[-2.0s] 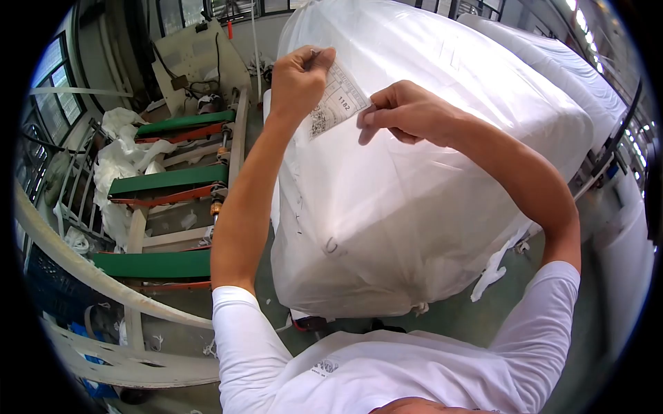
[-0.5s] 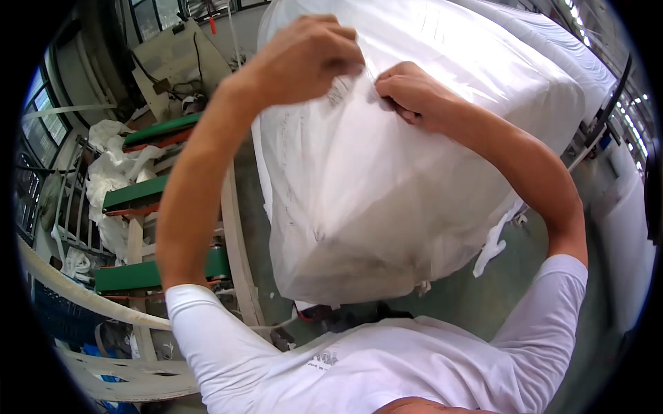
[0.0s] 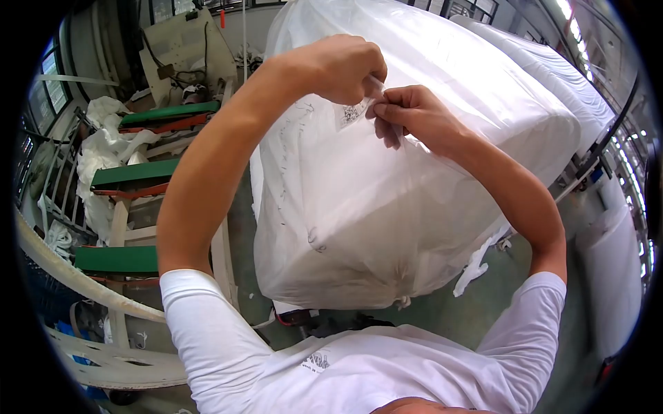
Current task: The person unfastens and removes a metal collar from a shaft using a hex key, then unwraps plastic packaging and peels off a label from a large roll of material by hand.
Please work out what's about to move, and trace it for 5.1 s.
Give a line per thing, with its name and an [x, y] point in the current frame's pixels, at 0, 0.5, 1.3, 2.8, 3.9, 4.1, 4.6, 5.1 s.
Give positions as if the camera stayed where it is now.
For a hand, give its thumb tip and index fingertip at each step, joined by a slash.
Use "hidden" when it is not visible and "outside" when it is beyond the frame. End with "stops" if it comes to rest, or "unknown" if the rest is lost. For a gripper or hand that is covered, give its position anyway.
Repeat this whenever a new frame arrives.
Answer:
printed paper label: [353, 108] [347, 90] [361, 87] [377, 71] [396, 93] [393, 92] stops
translucent plastic wrap: [388, 166] [390, 161] [388, 152] [385, 159] [385, 153] [382, 154] [376, 154] [371, 155]
left hand: [364, 94]/[362, 90] [368, 101]/[368, 88] [380, 71]/[379, 67] [351, 52]/[346, 45] [337, 79]/[352, 78] [337, 79]/[348, 78] [338, 78]/[339, 78] [334, 87]/[334, 88]
right hand: [378, 110]/[374, 123] [384, 97]/[383, 118] [395, 82]/[386, 103] [402, 103]/[393, 110] [353, 79]/[360, 74] [353, 81]/[359, 79] [352, 79]/[354, 77] [348, 82]/[348, 81]

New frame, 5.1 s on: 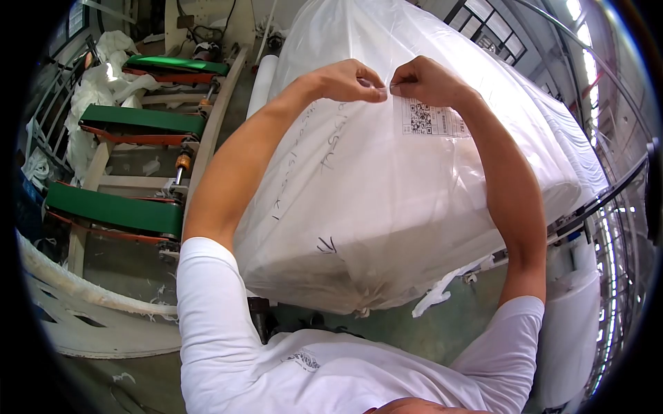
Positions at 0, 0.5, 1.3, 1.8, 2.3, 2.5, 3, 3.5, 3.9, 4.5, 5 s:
printed paper label: [434, 117] [428, 122] [427, 121] [427, 125] [422, 124] [428, 117] [426, 111] [424, 116] [425, 114] [443, 148] [442, 156]
translucent plastic wrap: [397, 173] [400, 173] [400, 175] [399, 181] [396, 183] [396, 179] [396, 181] [401, 183] [400, 188] [403, 181] [402, 181]
left hand: [380, 90]/[378, 91] [378, 87]/[369, 87] [375, 103]/[368, 104] [378, 121]/[372, 123] [375, 110]/[365, 121] [358, 110]/[350, 120] [376, 126]/[377, 137] [370, 122]/[375, 134] [366, 128]/[374, 140] [382, 136]/[378, 142] [375, 126]/[368, 133]
right hand: [398, 90]/[396, 89] [398, 92]/[396, 91] [397, 85]/[398, 85] [395, 86]/[398, 84] [395, 80]/[394, 78] [403, 74]/[402, 73] [399, 70]/[400, 67] [401, 72]/[401, 70] [407, 68]/[406, 66] [388, 133]/[387, 124] [397, 127]/[397, 124]

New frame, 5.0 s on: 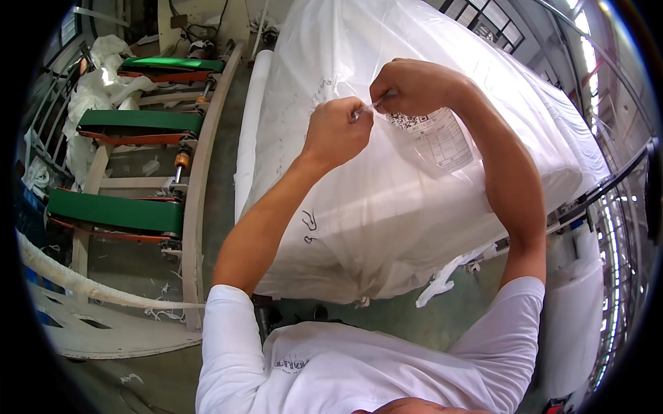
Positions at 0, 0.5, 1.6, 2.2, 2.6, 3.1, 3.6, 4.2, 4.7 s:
printed paper label: [433, 138] [444, 135] [447, 129] [447, 141] [456, 156] [485, 182] [522, 269] [433, 338] [391, 379]
translucent plastic wrap: [394, 166] [399, 163] [410, 166] [411, 171] [413, 183] [406, 186] [367, 185] [428, 322] [428, 322]
left hand: [363, 111]/[357, 118] [390, 125]/[386, 136] [393, 112]/[391, 126] [402, 113]/[407, 127] [402, 124]/[399, 132] [439, 161]/[440, 163] [423, 154]/[416, 161] [450, 305]/[455, 275] [383, 386]/[379, 379]
right hand: [384, 110]/[385, 107] [398, 100]/[400, 97] [427, 84]/[429, 88] [418, 120]/[398, 95] [431, 136]/[444, 133] [467, 154]/[470, 146] [515, 234]/[524, 224] [450, 323]/[449, 319] [401, 384]/[398, 380]

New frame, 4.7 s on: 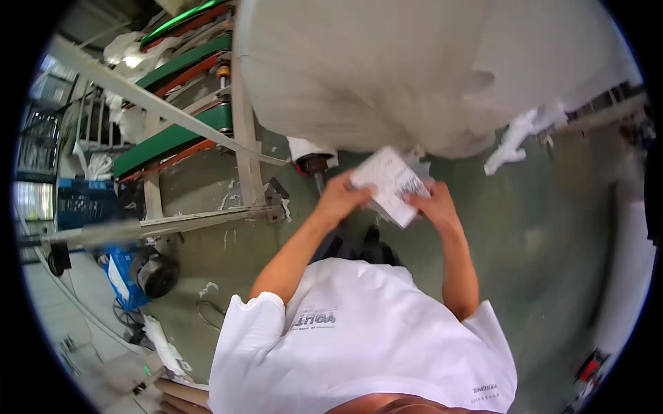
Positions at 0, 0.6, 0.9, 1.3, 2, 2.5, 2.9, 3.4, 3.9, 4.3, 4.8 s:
printed paper label: [391, 185] [381, 250] [392, 254] hidden hidden hidden hidden hidden [411, 227] stops
translucent plastic wrap: [388, 62] [388, 62] [388, 62] [388, 62] outside outside outside outside [348, 37] [341, 131] [343, 133]
left hand: [375, 190]/[375, 185] [361, 241]/[371, 237] [387, 255]/[387, 243] [358, 154]/[327, 131] [248, 51]/[239, 48] [235, 109]/[234, 108] [231, 61]/[233, 65] outside [232, 27]/[225, 30] [241, 107]/[239, 108] [243, 35]/[250, 45]
right hand: [406, 198]/[405, 194] [398, 242]/[388, 239] [399, 255]/[391, 237] [423, 300]/[415, 292] [404, 240]/[400, 229] [416, 236]/[412, 233] [411, 235]/[410, 232] [402, 240]/[397, 229] [405, 228]/[406, 211] [409, 231]/[402, 225] [402, 225]/[399, 224]

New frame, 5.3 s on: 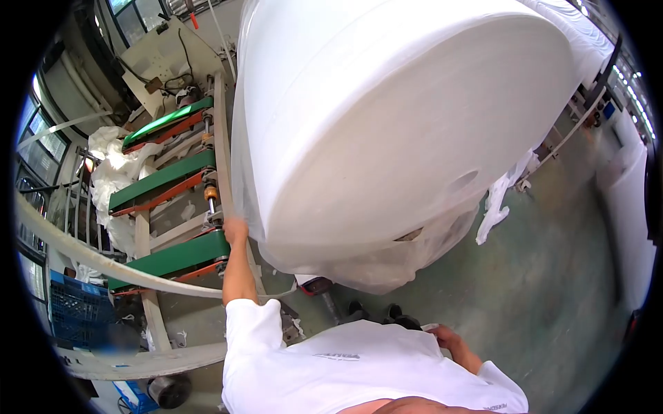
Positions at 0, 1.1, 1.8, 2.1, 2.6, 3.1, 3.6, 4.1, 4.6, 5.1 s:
printed paper label: [430, 328] [462, 321] [478, 312] [463, 303] [421, 326] [429, 320] [420, 326] [373, 393] outside hidden
translucent plastic wrap: [347, 267] [389, 263] stops
left hand: [236, 219]/[231, 222] [431, 334]/[417, 329] [431, 306]/[425, 307] [401, 352]/[400, 352] [415, 354]/[408, 351] [411, 345]/[409, 348] [396, 348]/[396, 347] [370, 394]/[368, 388] outside [365, 409]/[369, 404]
right hand: [424, 333]/[421, 329] [463, 324]/[463, 315] [482, 312]/[477, 309] [468, 300]/[464, 298] [423, 322]/[419, 318] [432, 315]/[428, 311] [423, 322]/[418, 318] [376, 393]/[371, 389] outside outside

